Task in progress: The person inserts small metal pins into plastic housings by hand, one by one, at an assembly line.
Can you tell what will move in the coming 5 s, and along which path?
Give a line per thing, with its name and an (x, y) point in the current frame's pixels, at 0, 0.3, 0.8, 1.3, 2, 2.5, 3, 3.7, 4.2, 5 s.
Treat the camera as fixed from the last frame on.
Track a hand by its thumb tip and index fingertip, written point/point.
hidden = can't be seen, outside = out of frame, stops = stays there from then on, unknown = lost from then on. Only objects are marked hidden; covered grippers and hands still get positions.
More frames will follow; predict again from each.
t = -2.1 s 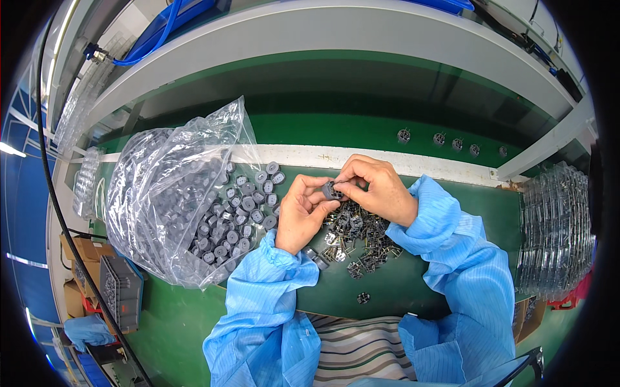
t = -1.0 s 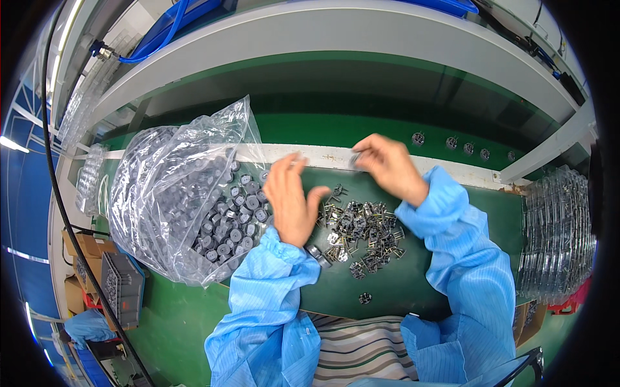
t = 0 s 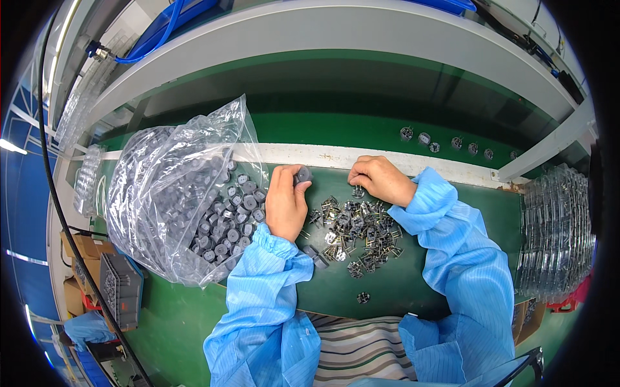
gray round plastic housing: (303, 175) (306, 170) (322, 208) (326, 204) (330, 194) (332, 187) (405, 134) (416, 135) stops
gray round plastic housing: (424, 138) (424, 138) (424, 138) (424, 138) (424, 138) (424, 138) (424, 138) (424, 138) (464, 136) (320, 185)
gray round plastic housing: hidden (303, 188) hidden hidden hidden hidden hidden (303, 197) (311, 200) (316, 196)
metal pin insert: (357, 190) (358, 194) (329, 204) (330, 203) (334, 192) (336, 185) (405, 132) (416, 133) stops
metal pin insert: (434, 147) (434, 147) (434, 147) (434, 147) (434, 147) (434, 147) (434, 147) (471, 147) hidden hidden
left hand: (307, 183)/(300, 166) (294, 170)/(306, 156) (325, 184)/(335, 196) (328, 186)/(330, 204) (325, 190)/(321, 193) (335, 197)/(324, 182) (319, 190)/(314, 173) (324, 197)/(316, 182) (331, 198)/(330, 191) (325, 193)/(323, 168)
right hand: (353, 181)/(354, 180) (356, 190)/(363, 184) (338, 201)/(341, 195) (340, 203)/(344, 196) (338, 202)/(336, 192) (335, 196)/(329, 184) (393, 135)/(392, 129) (464, 154)/(467, 155) (459, 142)/(460, 140) (337, 181)/(340, 176)

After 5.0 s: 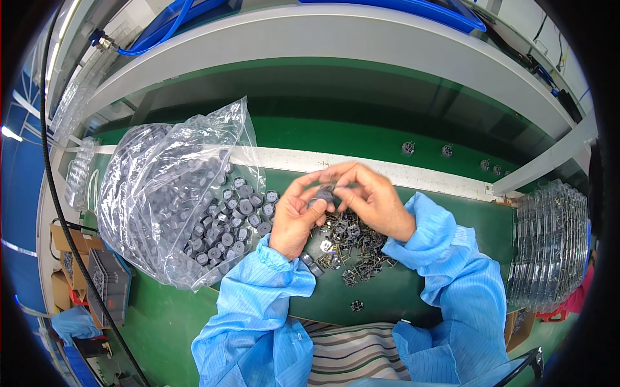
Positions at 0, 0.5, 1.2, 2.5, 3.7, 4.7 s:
gray round plastic housing: (325, 194) (312, 184) (328, 202) (446, 158) stops
gray round plastic housing: (315, 203) hidden hidden hidden (306, 200) (330, 211)
gray round plastic housing: hidden hidden hidden hidden (296, 204) (318, 220)
metal pin insert: hidden (346, 191) (337, 200) (446, 156) stops
metal pin insert: hidden hidden hidden hidden (358, 191) (336, 210)
left hand: (323, 201)/(322, 176) (309, 189)/(310, 172) (334, 207)/(337, 186) (313, 243)/(314, 229) (312, 201)/(298, 190) (338, 217)/(339, 193)
right hand: (338, 190)/(340, 185) (353, 194)/(356, 189) (342, 199)/(349, 192) (337, 209)/(328, 199) (357, 185)/(357, 180) (339, 205)/(339, 200)

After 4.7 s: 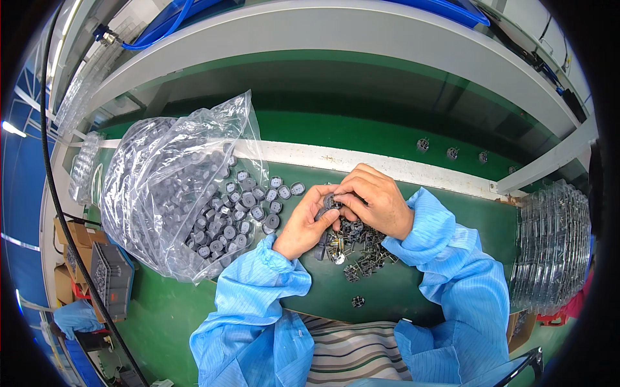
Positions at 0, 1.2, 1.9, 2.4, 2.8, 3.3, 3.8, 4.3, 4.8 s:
gray round plastic housing: (329, 202) (400, 141) (448, 150) stops
gray round plastic housing: (321, 214) (298, 188) (321, 194) (317, 184) (329, 192) (324, 190) (325, 195) (328, 202) (334, 199)
metal pin insert: (334, 200) (400, 139) (448, 149) stops
metal pin insert: hidden hidden (366, 176) (353, 181) (338, 192) (332, 194) stops
left hand: (340, 211)/(342, 187) (309, 191)/(297, 176) (318, 202)/(327, 185) (316, 192)/(319, 170) (324, 199)/(330, 177) (317, 194)/(321, 178) (331, 208)/(327, 184) (333, 213)/(324, 196) (334, 210)/(326, 198)
right hand: (341, 199)/(341, 194) (402, 137)/(402, 130) (354, 183)/(357, 178) (353, 188)/(349, 179) (339, 189)/(340, 185) (338, 194)/(342, 189) (339, 195)/(346, 190) (338, 199)/(348, 195) (336, 199)/(333, 181)

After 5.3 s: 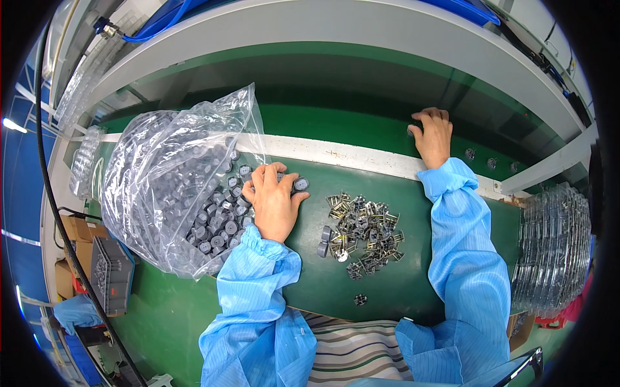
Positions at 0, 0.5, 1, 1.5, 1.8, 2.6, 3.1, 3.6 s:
gray round plastic housing: (411, 131) (431, 134) stops
gray round plastic housing: hidden (308, 176) (329, 189) (329, 189) (328, 190) (336, 197) stops
metal pin insert: (388, 161) (426, 131) stops
metal pin insert: hidden hidden (354, 182) (363, 171) (361, 170) (338, 196) stops
left hand: (302, 196)/(295, 177) (312, 185)/(308, 171) (331, 198)/(330, 183) (335, 198)/(329, 178) (335, 197)/(326, 182) (340, 206)/(337, 187) stops
right hand: (415, 125)/(416, 120) (342, 198)/(339, 190) (357, 175)/(360, 172) (370, 173)/(366, 166) (368, 173)/(362, 168) (345, 195)/(350, 189) (345, 197)/(351, 192) (341, 194)/(346, 187)

